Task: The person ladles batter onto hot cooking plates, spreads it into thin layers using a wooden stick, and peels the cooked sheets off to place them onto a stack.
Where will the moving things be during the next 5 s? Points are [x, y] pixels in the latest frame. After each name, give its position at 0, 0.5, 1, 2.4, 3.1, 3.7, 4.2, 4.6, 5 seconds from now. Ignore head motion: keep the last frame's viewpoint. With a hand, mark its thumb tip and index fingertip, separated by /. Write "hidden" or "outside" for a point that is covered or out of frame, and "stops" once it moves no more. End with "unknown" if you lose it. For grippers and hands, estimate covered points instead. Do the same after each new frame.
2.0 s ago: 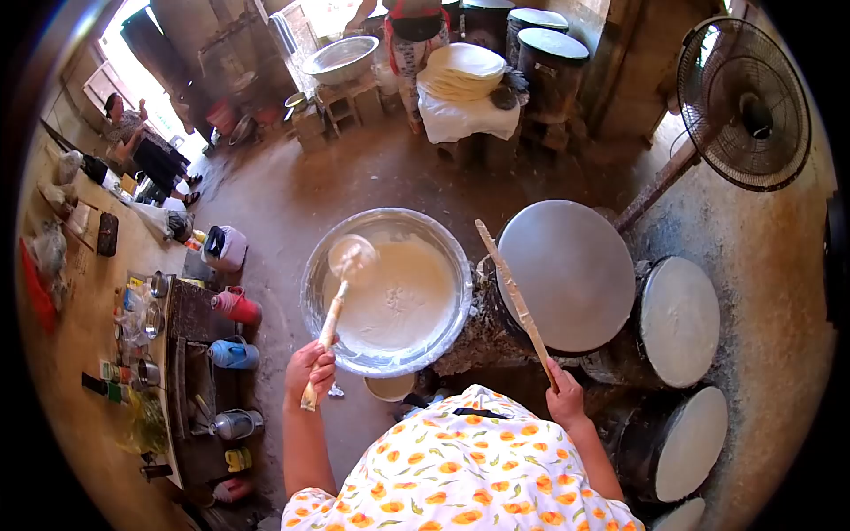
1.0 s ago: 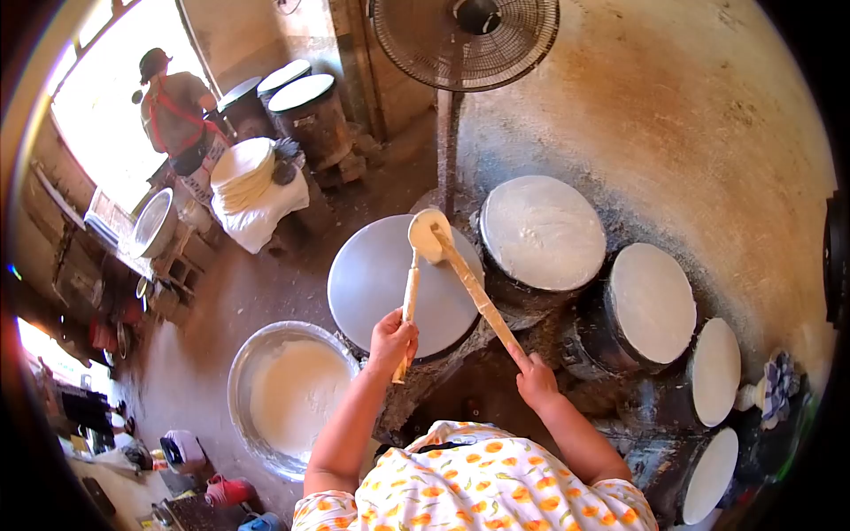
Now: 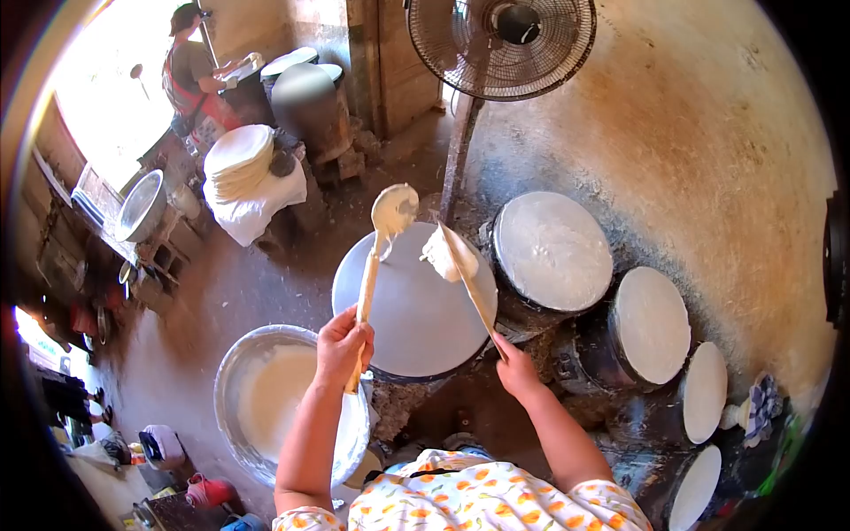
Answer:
metal ladle with wooden handle: [371, 279] [345, 305] [320, 315] [310, 328] [280, 375] [535, 327] [400, 397] [305, 423] [292, 442]
long flat wooden stick: [473, 289] [481, 314] [397, 321] [422, 282] [426, 330] [407, 310] [439, 337] [411, 366] [424, 388]
left hand: [367, 327]/[370, 306] [336, 352]/[346, 339] [322, 361]/[330, 358] [319, 386]/[325, 367] [309, 445]/[314, 411] outside/[541, 443] [485, 523]/[456, 452] [354, 510]/[339, 465] [320, 506]/[313, 476]
right hand: [502, 359]/[495, 333] [499, 370]/[496, 340] [451, 378]/[433, 355] [477, 326]/[456, 304] [514, 335]/[483, 331] [498, 322]/[471, 304] [519, 347]/[494, 338] [480, 418]/[463, 405] [471, 443]/[452, 429]

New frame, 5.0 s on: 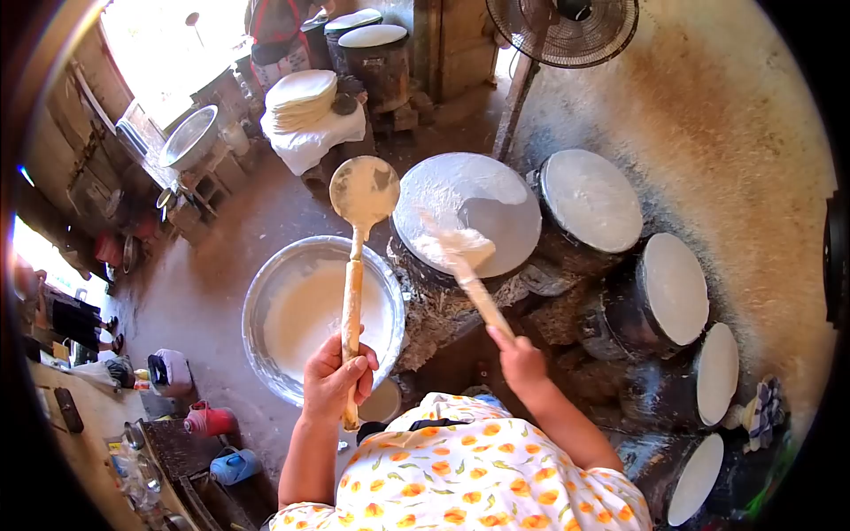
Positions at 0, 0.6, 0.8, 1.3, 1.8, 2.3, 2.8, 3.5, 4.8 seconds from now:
metal ladle with wooden handle: [355, 279] [388, 280] [412, 264] [433, 216] [452, 218] [473, 212] [465, 228] [446, 229] [312, 325]
long flat wooden stick: [471, 285] [525, 276] [506, 275] [516, 257] [512, 198] [526, 200] [540, 226] [492, 242] [514, 264]
left hand: [364, 358]/[362, 327] [382, 357]/[383, 332] [397, 344]/[399, 320] [404, 309]/[403, 282] [423, 319]/[417, 294] [419, 324]/[425, 294] [428, 315]/[427, 295] [426, 278]/[427, 286] [303, 381]/[321, 363]
right hand: [507, 350]/[492, 331] [541, 345]/[533, 321] [527, 346]/[522, 323] [548, 318]/[536, 300] [543, 242]/[533, 224] [552, 265]/[547, 238] [558, 286]/[554, 255] [537, 293]/[520, 270] [534, 312]/[528, 283]

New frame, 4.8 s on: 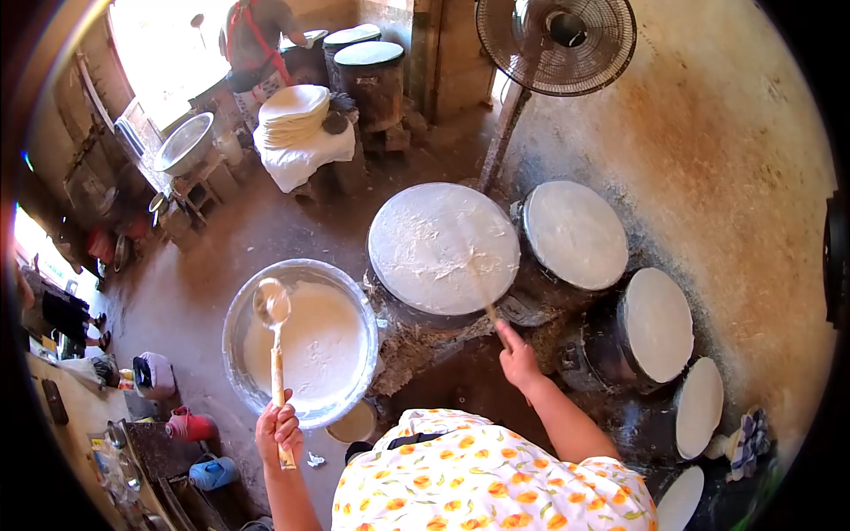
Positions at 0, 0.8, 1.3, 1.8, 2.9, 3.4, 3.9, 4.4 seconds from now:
metal ladle with wooden handle: [276, 361] [306, 392] [307, 391] [332, 388] hidden hidden [337, 385] [337, 385]
long flat wooden stick: [486, 303] [439, 262] [444, 268] [484, 326] [672, 445] [686, 388] [553, 362] [337, 333]
left hand: [271, 408]/[288, 392] [301, 409]/[310, 407] [301, 403]/[303, 406] [337, 390]/[342, 392] [545, 377]/[546, 378] [545, 374]/[544, 377] [424, 459]/[426, 458] [362, 491]/[363, 490]
right hand: [504, 352]/[500, 322] [479, 315]/[466, 289] [476, 335]/[466, 306] [503, 404]/[505, 373] [645, 475]/[663, 461] [659, 439]/[673, 422] [596, 418]/[590, 403] [415, 364]/[390, 350]

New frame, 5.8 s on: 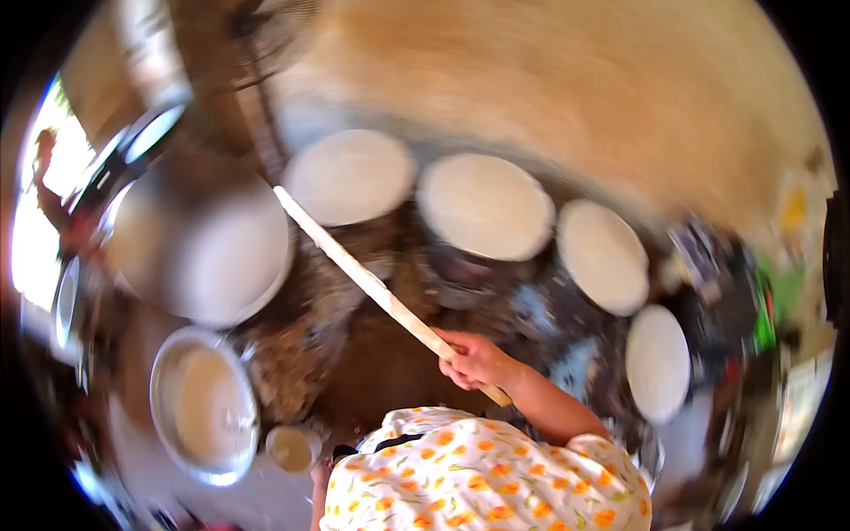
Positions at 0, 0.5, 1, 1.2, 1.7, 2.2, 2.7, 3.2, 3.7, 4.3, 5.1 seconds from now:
long flat wooden stick: [385, 297] [608, 295] [621, 308] [618, 294] [621, 274] [624, 284] [607, 273] [621, 274] hidden hidden [565, 307]
left hand: [324, 450]/[326, 450] [350, 402]/[353, 404] [359, 389]/[361, 390] [360, 388]/[362, 389] [359, 388]/[360, 389] [361, 389]/[361, 390] [362, 390]/[361, 391] [356, 398]/[354, 399] [348, 430]/[347, 432] [336, 425]/[339, 429] [347, 384]/[347, 387]
right hand: [450, 363]/[430, 329] [598, 352]/[606, 329] [612, 354]/[616, 335] [612, 343]/[618, 322] [615, 304]/[617, 298] [617, 324]/[619, 307] [609, 323]/[608, 301] [618, 326]/[624, 303] [627, 311]/[629, 300] [608, 316]/[619, 294] [559, 358]/[572, 327]

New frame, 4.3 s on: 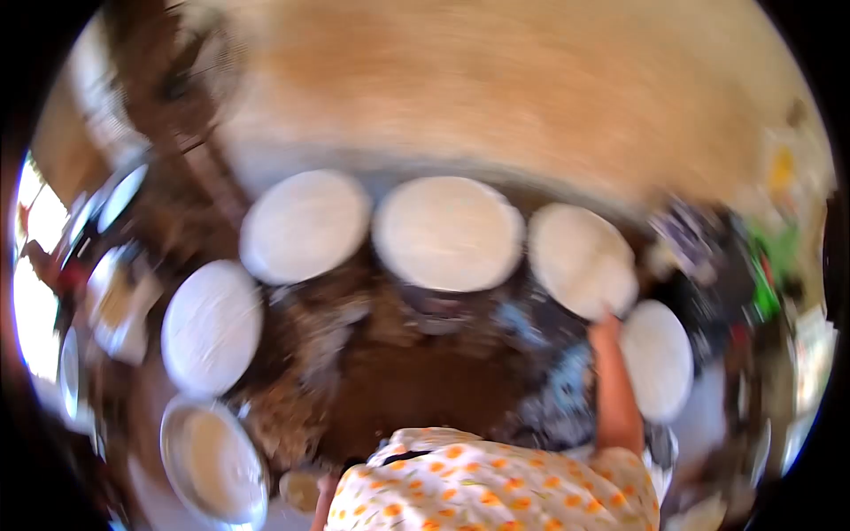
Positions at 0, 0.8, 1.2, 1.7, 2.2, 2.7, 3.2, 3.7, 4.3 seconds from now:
long flat wooden stick: hidden [545, 332] [545, 338] [543, 344] [535, 346] [542, 352] [540, 333] [521, 334] [527, 339]
thin round white cooked sheet: [448, 234] [448, 234] [448, 234] [448, 234] [448, 234] [448, 234] [448, 234] [447, 230] [439, 218]
left hand: [338, 470]/[341, 473] [339, 432]/[340, 435] [368, 408]/[369, 409] [414, 361]/[417, 358] [428, 316]/[434, 312] [437, 327]/[442, 326] [428, 335]/[433, 332] [487, 266]/[477, 253] [473, 230]/[473, 229]
right hand: [594, 330]/[603, 304] [544, 387]/[555, 352] [551, 391]/[555, 357] [556, 402]/[556, 369] [551, 406]/[552, 378] [553, 419]/[556, 389] [546, 376]/[546, 344] [539, 395]/[540, 365] [547, 412]/[549, 386]

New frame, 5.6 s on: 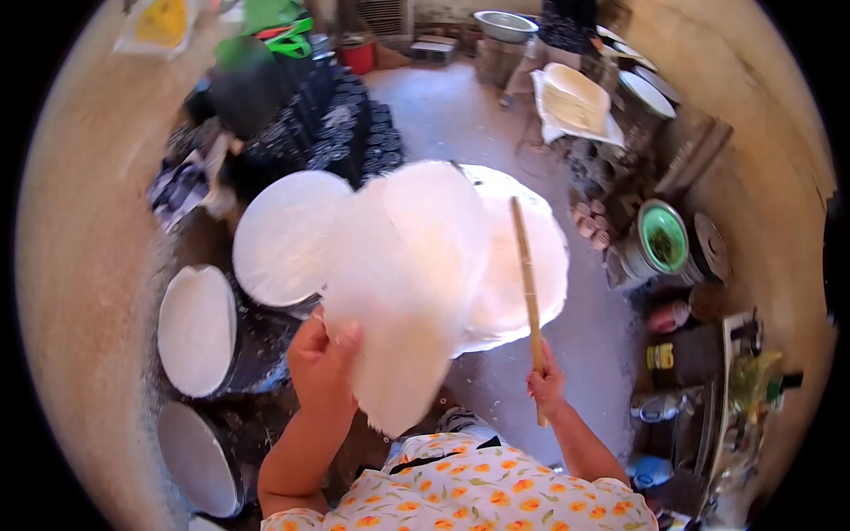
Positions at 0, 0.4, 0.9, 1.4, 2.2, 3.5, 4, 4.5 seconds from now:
long flat wooden stick: [531, 303] [599, 334] [386, 229] [256, 396] outside outside outside outside
thin round white cooked sheet: [405, 285] [502, 251] [479, 259] hidden hidden hidden hidden hidden
left hand: [355, 328]/[359, 315] [448, 271]/[445, 270] [360, 401]/[359, 398] outside outside unknown
right hand: [531, 377]/[543, 342] [578, 397]/[596, 370] [444, 266]/[415, 246] [316, 386]/[287, 390] outside outside outside outside

